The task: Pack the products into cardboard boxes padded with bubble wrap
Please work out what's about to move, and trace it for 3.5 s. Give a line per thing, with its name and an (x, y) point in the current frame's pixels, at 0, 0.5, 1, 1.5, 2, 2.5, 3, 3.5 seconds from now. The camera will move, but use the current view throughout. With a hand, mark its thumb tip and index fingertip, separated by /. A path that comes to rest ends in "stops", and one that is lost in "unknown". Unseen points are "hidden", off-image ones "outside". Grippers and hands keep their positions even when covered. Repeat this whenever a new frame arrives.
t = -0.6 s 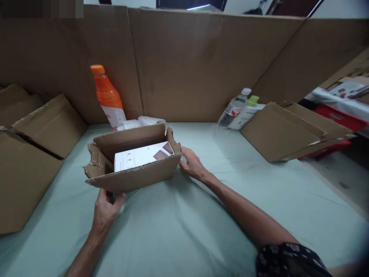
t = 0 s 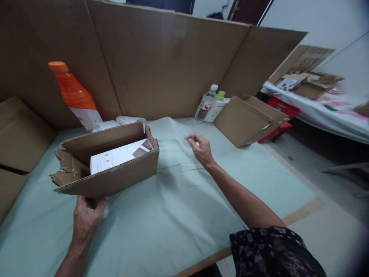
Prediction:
small bubble wrap strip: (172, 130) (173, 195) (171, 217) (172, 227) (171, 229) (169, 237) (167, 243) (152, 214)
left hand: (106, 194)/(94, 188) (117, 238)/(105, 211) (154, 227)/(148, 206) (159, 243)/(162, 223) (157, 247)/(164, 227) (153, 230)/(152, 212) (151, 236)/(155, 231) (121, 225)/(116, 212)
right hand: (187, 140)/(183, 140) (180, 227)/(175, 233) (183, 219)/(176, 214) (177, 232)/(170, 228) (175, 238)/(168, 231) (170, 228)/(171, 218) (174, 228)/(172, 222) (168, 207)/(163, 198)

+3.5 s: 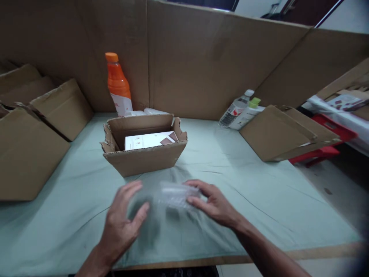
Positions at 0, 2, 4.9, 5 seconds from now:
cardboard box holding a white product carton: (145, 146) (145, 149) (229, 182) (244, 184)
left hand: (143, 200)/(142, 188) (117, 170)/(99, 151) (195, 206)/(186, 183) (200, 208)/(192, 185)

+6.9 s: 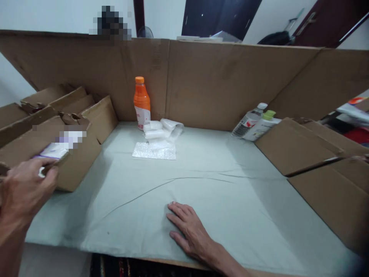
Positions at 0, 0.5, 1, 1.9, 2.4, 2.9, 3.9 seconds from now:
cardboard box holding purple-edged tissue packs: (55, 158) (103, 192) hidden hidden (148, 168) (153, 162) (153, 162)
large bubble wrap sheet: (157, 135) (157, 135) (157, 135) (154, 129) (176, 126) (197, 170) (209, 226)
right hand: (174, 232)/(166, 217) (180, 221)/(175, 197) (165, 215)/(163, 185) (155, 129)/(155, 121) (192, 122)/(189, 122) (224, 194)/(215, 190) (273, 194)/(267, 193)

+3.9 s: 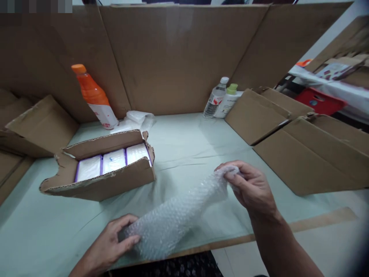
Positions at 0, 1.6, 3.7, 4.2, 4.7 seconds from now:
cardboard box holding purple-edged tissue packs: (104, 168) hidden (58, 179) (80, 167) (79, 167)
large bubble wrap sheet: (176, 215) (155, 192) (155, 192) (154, 196) (136, 124)
rectangular bubble wrap sheet: hidden (121, 145) (169, 142) stops
right hand: (224, 173)/(221, 172) (139, 150)/(134, 147) (190, 153)/(188, 150) (175, 179)/(174, 181) (154, 115)/(151, 112)

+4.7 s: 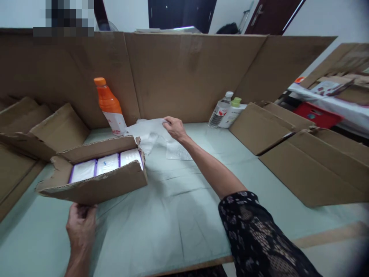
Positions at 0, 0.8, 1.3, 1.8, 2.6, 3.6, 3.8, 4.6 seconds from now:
cardboard box holding purple-edged tissue packs: (97, 172) (137, 173) (142, 173) stops
rectangular bubble wrap sheet: (180, 152) (180, 152) (198, 155) (207, 162) (155, 237) (147, 225) (143, 227) (138, 240)
left hand: (97, 204)/(87, 200) (124, 206)/(113, 194) (127, 203)/(114, 191) (133, 236)/(126, 225) (135, 235)/(129, 218) (123, 235)/(126, 227) (116, 239)/(112, 232) (122, 250)/(126, 234)
right hand: (165, 125)/(163, 122) (177, 164)/(168, 166) (198, 155)/(199, 151) (220, 167)/(219, 166) (187, 217)/(182, 204) (188, 211)/(184, 200) (178, 214)/(177, 203) (163, 232)/(157, 203)

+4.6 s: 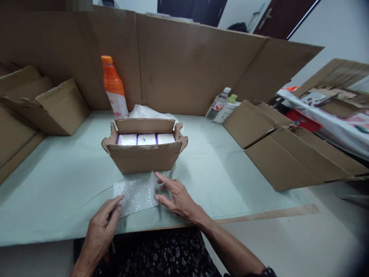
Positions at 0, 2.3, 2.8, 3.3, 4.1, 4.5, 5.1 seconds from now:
cardboard box holding purple-edged tissue packs: (145, 148) (145, 148) (145, 148) (145, 148) (145, 148) (145, 148) (157, 150)
rectangular bubble wrap sheet: (137, 194) (146, 133) (149, 140) (144, 142) (146, 143) (147, 138) (157, 147)
right hand: (157, 196)/(154, 174) (173, 125)/(170, 128) (173, 119)/(170, 123) (167, 141)/(165, 144) (169, 139)/(166, 143) (189, 145)/(188, 132) (179, 161)/(184, 140)

